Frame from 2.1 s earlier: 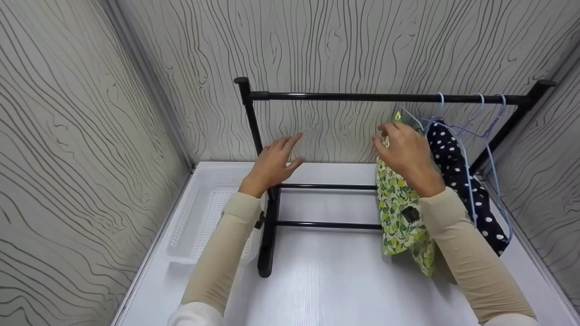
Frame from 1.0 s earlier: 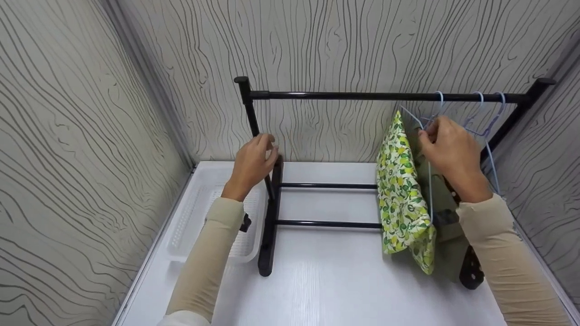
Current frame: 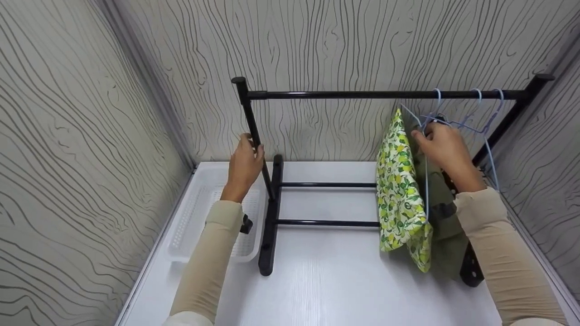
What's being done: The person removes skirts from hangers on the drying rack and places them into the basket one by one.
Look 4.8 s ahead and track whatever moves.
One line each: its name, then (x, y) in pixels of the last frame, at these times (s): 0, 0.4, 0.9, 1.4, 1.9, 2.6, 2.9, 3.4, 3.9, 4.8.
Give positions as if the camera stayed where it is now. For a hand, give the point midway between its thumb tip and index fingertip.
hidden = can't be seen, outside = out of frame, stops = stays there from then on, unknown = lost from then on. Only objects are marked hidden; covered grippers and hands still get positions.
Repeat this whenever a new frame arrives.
lemon-print skirt: (401, 193) (403, 195) (399, 196) (396, 196) (388, 195) (379, 195) (377, 197) (369, 200) (365, 202) (362, 204)
light blue wire hanger: (424, 132) (425, 130) (423, 131) (418, 130) (413, 126) (402, 128) (400, 131) (392, 134) (388, 137) (384, 139)
left hand: (265, 148) (266, 149) (267, 150) (268, 153) (270, 162) (289, 177) (297, 180) (309, 190) (325, 202) (341, 207)
right hand: (422, 144) (423, 143) (422, 142) (420, 141) (415, 138) (406, 140) (403, 142) (396, 147) (389, 150) (384, 151)

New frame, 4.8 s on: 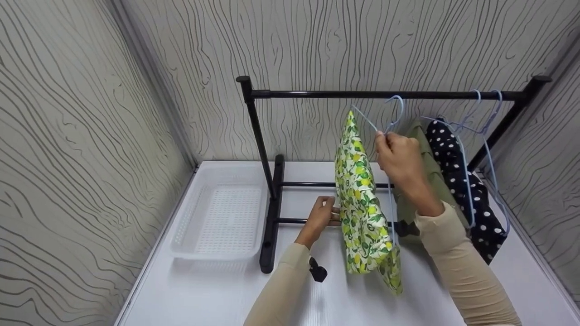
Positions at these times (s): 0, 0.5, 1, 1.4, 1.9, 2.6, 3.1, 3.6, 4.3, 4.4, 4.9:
lemon-print skirt: (362, 201) (357, 202) (355, 202) (354, 202) (355, 205) (351, 205) (342, 199) (338, 196) (335, 194) stops
light blue wire hanger: (384, 139) (385, 139) (381, 140) (378, 141) (377, 143) (386, 144) (386, 148) (387, 149) (389, 150) stops
left hand: (341, 206) (338, 206) (337, 208) (341, 205) (339, 205) (330, 196) (312, 183) (302, 177) (294, 173) stops
right hand: (384, 150) (387, 152) (385, 153) (380, 154) (379, 157) (391, 157) (389, 162) (391, 164) (394, 165) stops

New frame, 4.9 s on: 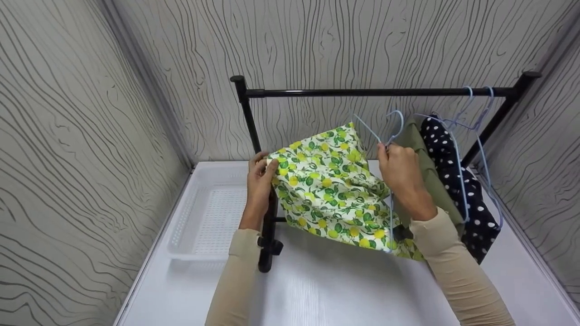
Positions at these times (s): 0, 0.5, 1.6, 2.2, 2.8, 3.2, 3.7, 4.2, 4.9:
lemon-print skirt: (330, 189) (330, 188) (323, 184) (265, 174) (255, 175) (244, 175) (223, 174) (212, 174) (201, 173)
light blue wire hanger: (385, 149) (387, 150) (385, 156) (383, 161) (379, 161) (378, 162) (373, 162) (370, 160) (365, 156)
left hand: (285, 172) (280, 168) (266, 150) (250, 141) (225, 138) (208, 138) (188, 139) (173, 137) (159, 132)
right hand: (390, 162) (392, 164) (394, 164) (395, 163) (386, 162) (382, 159) (377, 160) (374, 156) (368, 150)

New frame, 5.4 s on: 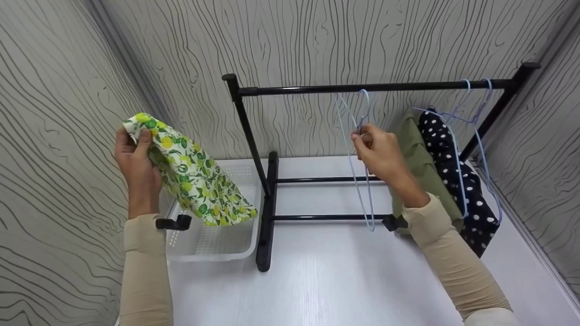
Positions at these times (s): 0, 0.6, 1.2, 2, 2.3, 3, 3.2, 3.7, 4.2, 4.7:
lemon-print skirt: (193, 174) (196, 174) (216, 191) (235, 205) (237, 208) (232, 214) (235, 217) (234, 218) (229, 216) (228, 217)
light blue wire hanger: (360, 150) (349, 148) (342, 146) (334, 145) (331, 145) (328, 145) (328, 145) (324, 142) (318, 142) (317, 143)
left hand: (150, 132) (159, 132) (193, 154) (226, 179) (224, 186) (211, 211) (226, 201) (252, 205) (252, 214) (252, 215)
right hand: (360, 144) (349, 143) (341, 141) (332, 138) (330, 138) (326, 138) (325, 138) (322, 135) (314, 134) (314, 138)

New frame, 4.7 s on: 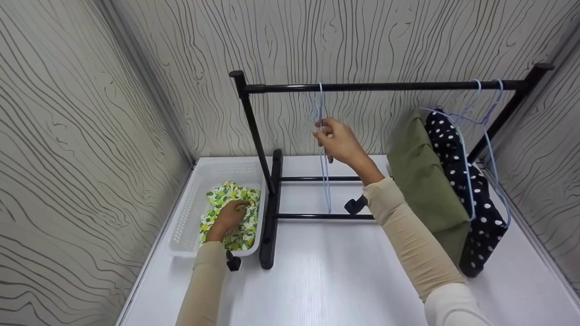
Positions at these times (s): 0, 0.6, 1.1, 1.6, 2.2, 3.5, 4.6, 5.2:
olive green skirt: (428, 187) (428, 187) (428, 187) (428, 187) (428, 187) (428, 187) (411, 191) (403, 188)
light blue wire hanger: (462, 139) (462, 139) (462, 139) (462, 139) (462, 139) (460, 137) (446, 135) (437, 129)
left hand: (256, 213) (255, 215) (255, 208) (261, 199) (276, 194) (292, 200) (304, 204) (311, 207)
right hand: (320, 137) (323, 135) (331, 137) (360, 139) (407, 137) (462, 138) (446, 134) (439, 131)

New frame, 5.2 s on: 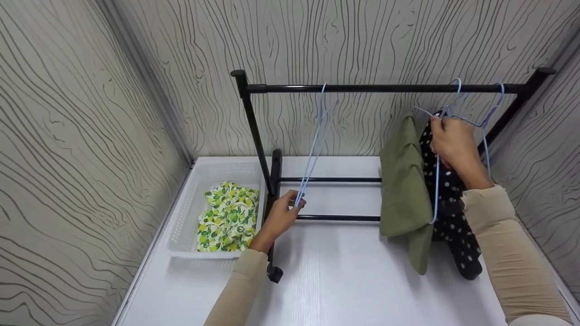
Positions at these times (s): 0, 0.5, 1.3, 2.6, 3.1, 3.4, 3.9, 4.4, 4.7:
olive green skirt: (406, 191) (393, 189) (382, 192) (360, 195) (354, 196) (352, 197) (346, 199) (342, 202) (336, 201)
light blue wire hanger: (439, 131) (426, 130) (411, 130) (386, 132) (378, 132) (375, 133) (373, 136) (372, 139) (375, 142)
left hand: (310, 208) (314, 209) (324, 208) (337, 209) (336, 208) (335, 205) (324, 203) (315, 198) (306, 197)
right hand: (440, 134) (427, 132) (411, 135) (385, 139) (378, 139) (374, 140) (375, 144) (373, 150) (379, 153)

